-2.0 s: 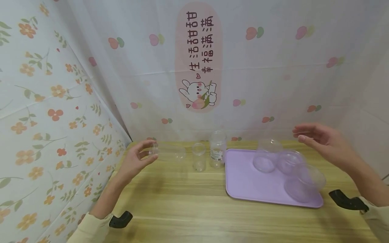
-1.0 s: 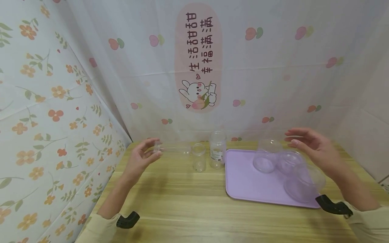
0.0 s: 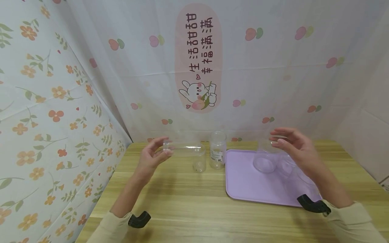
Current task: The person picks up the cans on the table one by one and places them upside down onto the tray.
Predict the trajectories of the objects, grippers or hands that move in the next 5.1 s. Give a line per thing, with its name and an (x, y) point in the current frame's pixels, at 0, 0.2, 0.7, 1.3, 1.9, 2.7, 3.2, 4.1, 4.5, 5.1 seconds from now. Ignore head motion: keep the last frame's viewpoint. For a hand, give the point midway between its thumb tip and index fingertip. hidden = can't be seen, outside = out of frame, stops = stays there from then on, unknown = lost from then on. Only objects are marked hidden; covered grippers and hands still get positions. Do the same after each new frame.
clear plastic can: (183, 147) (185, 146) (189, 145) (194, 143) (201, 143) (204, 144) (207, 145) (216, 147) (219, 147) (222, 148)
left hand: (171, 146) (173, 145) (176, 144) (181, 142) (188, 141) (191, 142) (195, 144) (204, 146) (207, 145) (210, 146)
right hand: (280, 138) (276, 136) (264, 137) (261, 137) (258, 137) (253, 139) (249, 141) (241, 144) (239, 146) (235, 148)

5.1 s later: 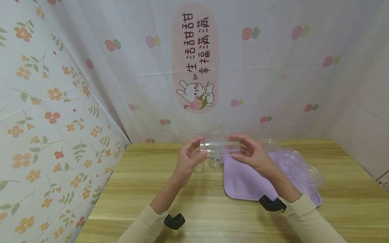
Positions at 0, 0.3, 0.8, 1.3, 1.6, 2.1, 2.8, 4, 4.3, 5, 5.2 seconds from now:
clear plastic can: (220, 148) (220, 148) (221, 147) (222, 148) (225, 148) (230, 147) (235, 147) (240, 147) (241, 146) (246, 145) (247, 146)
left hand: (207, 146) (207, 147) (207, 147) (204, 146) (198, 142) (199, 142) (201, 145) (202, 149) stops
right hand: (233, 148) (233, 149) (233, 149) (235, 149) (237, 149) (243, 148) (248, 148) (253, 148) (255, 148) (260, 146) (260, 146)

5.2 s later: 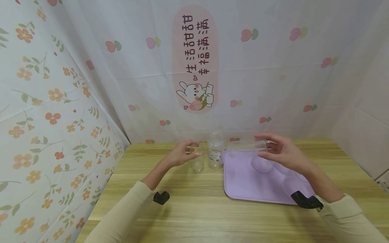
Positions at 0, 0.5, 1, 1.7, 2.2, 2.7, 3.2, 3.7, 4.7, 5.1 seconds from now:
clear plastic can: (247, 146) (249, 152) (253, 159) (262, 166) (269, 170) (275, 173) stops
right hand: (260, 147) (260, 152) (264, 155) (267, 163) (269, 169) (274, 172) (275, 173) (272, 173) (277, 167) (284, 160)

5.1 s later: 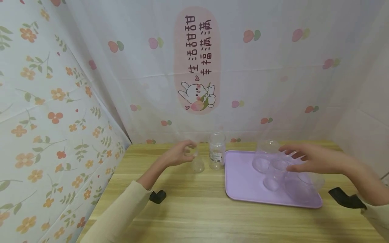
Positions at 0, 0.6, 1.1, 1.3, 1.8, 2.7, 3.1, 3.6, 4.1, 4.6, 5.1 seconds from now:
clear plastic can: (196, 159) (191, 161) (186, 156) (187, 152) (190, 144) (194, 140) (197, 140) (200, 140) (203, 141) (206, 143) (207, 144)
left hand: (198, 152) (190, 155) (181, 149) (178, 146) (178, 142) (183, 138) (185, 137) (187, 138) (190, 140) (192, 141) (195, 141)
right hand: (286, 161) (291, 152) (290, 151) (289, 150) (281, 147) (269, 144) (264, 144) (258, 144) (256, 142) (254, 143) (251, 143)

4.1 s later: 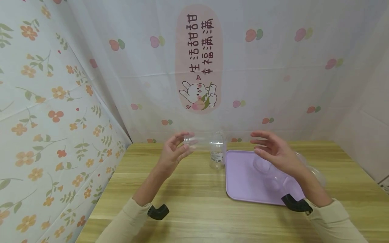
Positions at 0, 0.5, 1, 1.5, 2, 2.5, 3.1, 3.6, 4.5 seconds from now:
clear plastic can: (204, 141) (207, 143) (208, 143) (211, 144) (216, 149) (220, 151) (221, 152) (224, 151) (233, 150)
left hand: (191, 140) (193, 141) (196, 141) (197, 142) (203, 145) (207, 147) (207, 148) (204, 147) (200, 145)
right hand: (257, 143) (255, 143) (252, 144) (246, 145) (237, 148) (231, 151) (232, 152) (236, 152) (243, 151)

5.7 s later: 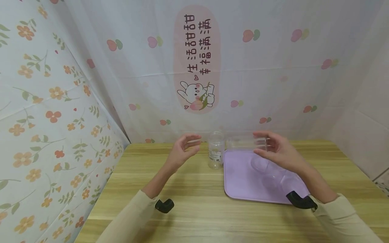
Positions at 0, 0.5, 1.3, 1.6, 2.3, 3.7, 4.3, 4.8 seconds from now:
clear plastic can: (247, 143) (248, 143) (243, 147) (241, 148) (242, 151) (238, 152) stops
left hand: (201, 143) (206, 139) (214, 136) (216, 137) (223, 138) stops
right hand: (257, 143) (256, 144) (248, 149) (245, 149) (243, 153) (238, 149) stops

